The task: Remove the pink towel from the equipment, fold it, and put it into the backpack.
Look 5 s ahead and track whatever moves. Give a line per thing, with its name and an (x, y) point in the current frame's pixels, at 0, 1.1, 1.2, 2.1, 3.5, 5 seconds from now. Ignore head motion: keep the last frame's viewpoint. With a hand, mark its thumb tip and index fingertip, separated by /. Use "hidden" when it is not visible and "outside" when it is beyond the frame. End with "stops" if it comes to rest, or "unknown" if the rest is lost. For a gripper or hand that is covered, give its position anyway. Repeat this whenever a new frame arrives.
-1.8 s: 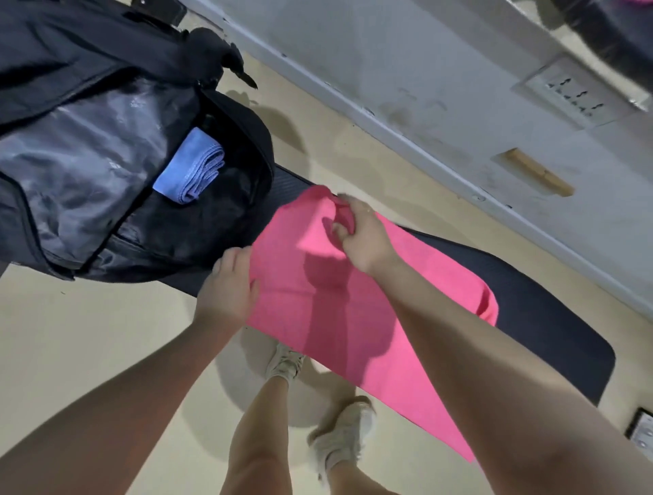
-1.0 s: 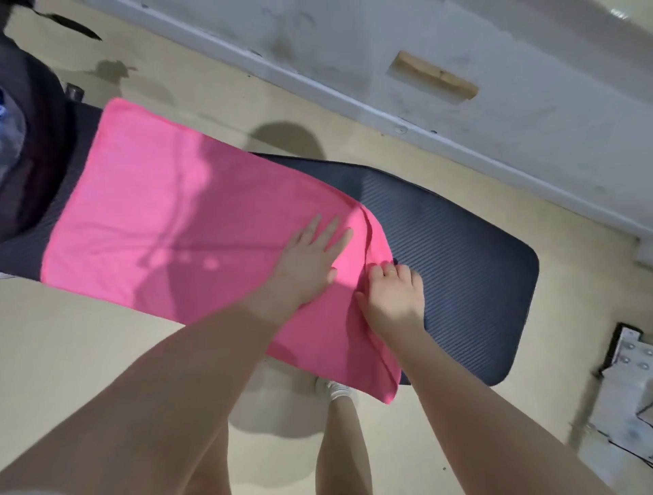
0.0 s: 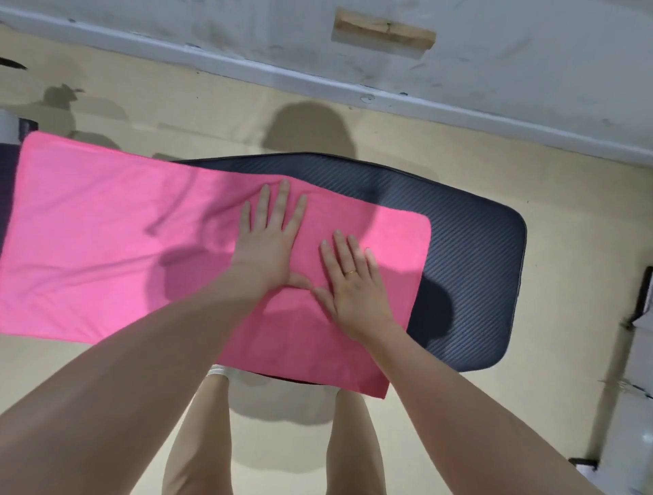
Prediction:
pink towel: (214, 255) (174, 280) (141, 289) (73, 280) (326, 284) (321, 266)
left hand: (311, 282)/(300, 188) outside outside outside (368, 298)/(369, 302) (263, 286)/(263, 282)
right hand: (317, 284)/(329, 240) (35, 198)/(44, 182) (32, 178)/(41, 157) outside (434, 225)/(427, 223) (412, 303)/(434, 306)

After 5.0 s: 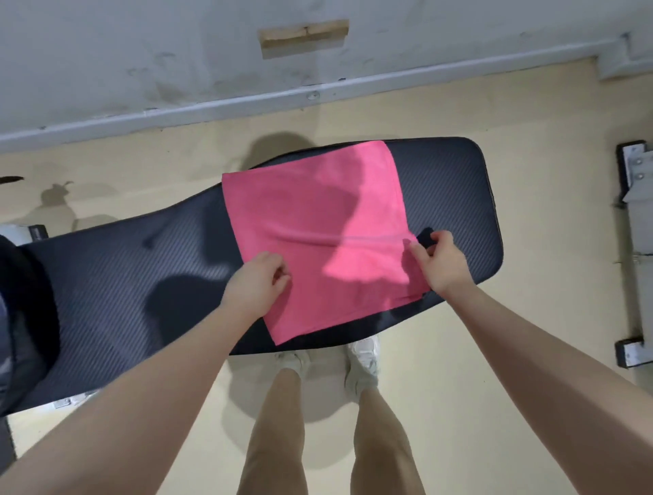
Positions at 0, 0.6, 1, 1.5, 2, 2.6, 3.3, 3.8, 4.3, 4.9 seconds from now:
pink towel: (324, 240) (325, 246) (314, 263) (313, 266) (317, 268) (314, 277) (311, 248) (309, 235) stops
left hand: (285, 272)/(283, 270) (269, 353)/(270, 343) (251, 357)/(243, 343) (246, 339)/(248, 353) (255, 355)/(263, 356) (241, 359)/(239, 368) (223, 242)/(235, 247) (216, 205)/(211, 197) (286, 264)/(267, 222) (350, 254)/(342, 205)
right hand: (409, 241)/(429, 238) (410, 277)/(416, 285) (407, 300)/(409, 307) (401, 309)/(404, 318) (316, 361)/(310, 316) (399, 318)/(395, 316) (393, 212)/(392, 221) (381, 180)/(391, 183) (313, 245)/(318, 214) (384, 236)/(402, 220)

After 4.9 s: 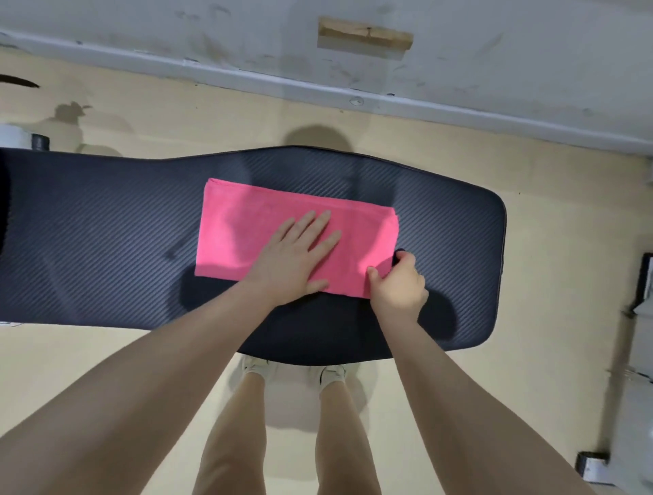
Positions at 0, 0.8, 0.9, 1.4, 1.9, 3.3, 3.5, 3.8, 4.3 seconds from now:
pink towel: (296, 237) (266, 234) (265, 233) (268, 232) (292, 230) (274, 246) (162, 291) outside outside
black backpack: (4, 204) (4, 204) (4, 204) (4, 204) (4, 204) (4, 204) (4, 204) (4, 204) outside
left hand: (331, 273)/(340, 219) (285, 235)/(286, 222) (281, 233)/(279, 207) (224, 237)/(203, 219) (267, 224)/(263, 209) (257, 249)/(263, 221) (143, 277)/(149, 254) outside outside
right hand: (374, 266)/(398, 255) (302, 255)/(300, 223) (290, 263)/(288, 212) (274, 247)/(298, 190) (290, 299)/(298, 247) (283, 274)/(279, 214) (160, 321)/(174, 254) outside outside

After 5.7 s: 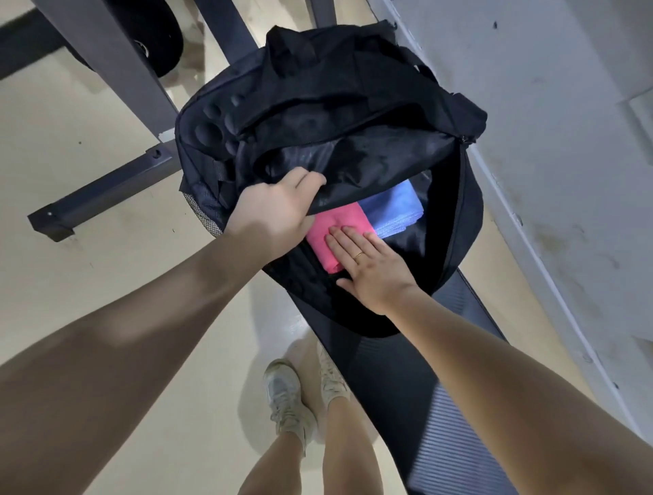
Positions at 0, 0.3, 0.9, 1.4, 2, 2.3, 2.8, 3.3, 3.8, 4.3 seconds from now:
pink towel: (337, 230) (342, 246) (348, 246) stops
black backpack: (332, 168) (330, 169) (314, 156) stops
left hand: (313, 210)/(316, 182) (308, 255)/(314, 209) unknown
right hand: (334, 270)/(329, 225) (340, 283)/(333, 244) unknown

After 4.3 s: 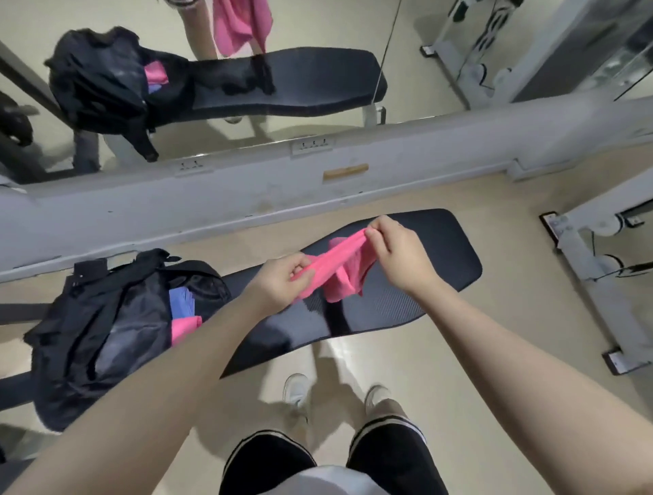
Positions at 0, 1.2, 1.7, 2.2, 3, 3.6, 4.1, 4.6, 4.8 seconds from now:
pink towel: (340, 265) (354, 294) (358, 296) (323, 302) (310, 298) (324, 293) (348, 276) (364, 270) (376, 263)
left hand: (311, 269)/(309, 278) (307, 276)/(302, 271) (312, 342)/(298, 344) (285, 338)/(278, 350) (327, 316)/(327, 308) (409, 290)/(402, 285) (413, 274)/(411, 278) (434, 279)/(429, 285) (450, 272)/(450, 273)
right hand: (369, 227)/(369, 237) (361, 246)/(359, 242) (303, 306)/(307, 311) (272, 267)/(270, 271) (360, 266)/(354, 265) (407, 272)/(408, 273) (428, 238)/(430, 236) (434, 225)/(436, 225) (440, 218)/(439, 220)

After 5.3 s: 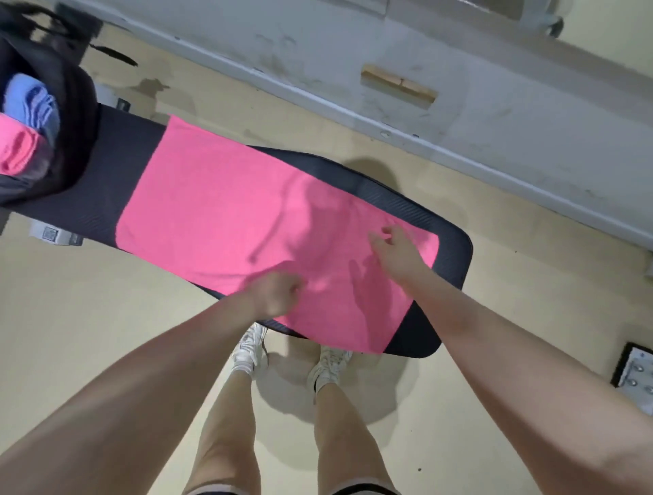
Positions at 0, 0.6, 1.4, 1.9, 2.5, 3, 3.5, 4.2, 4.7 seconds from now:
pink towel: (281, 235) (234, 238) (196, 231) (134, 214) (211, 238) (267, 250) (280, 258) (287, 242) (285, 238)
left hand: (296, 291)/(304, 287) (115, 224)/(120, 228) (97, 207)/(88, 211) (8, 199)/outside (181, 249)/(164, 257) (315, 330)/(303, 332) (276, 189)/(286, 175) (253, 154)/(247, 155) (233, 176)/(236, 168)
right hand: (371, 233)/(382, 228) (169, 187)/(165, 192) (147, 180)/(151, 184) (87, 84)/(89, 90) (250, 186)/(255, 195) (360, 248)/(351, 246) (370, 238)/(377, 233) (373, 185)/(380, 190) (361, 231)/(380, 229)

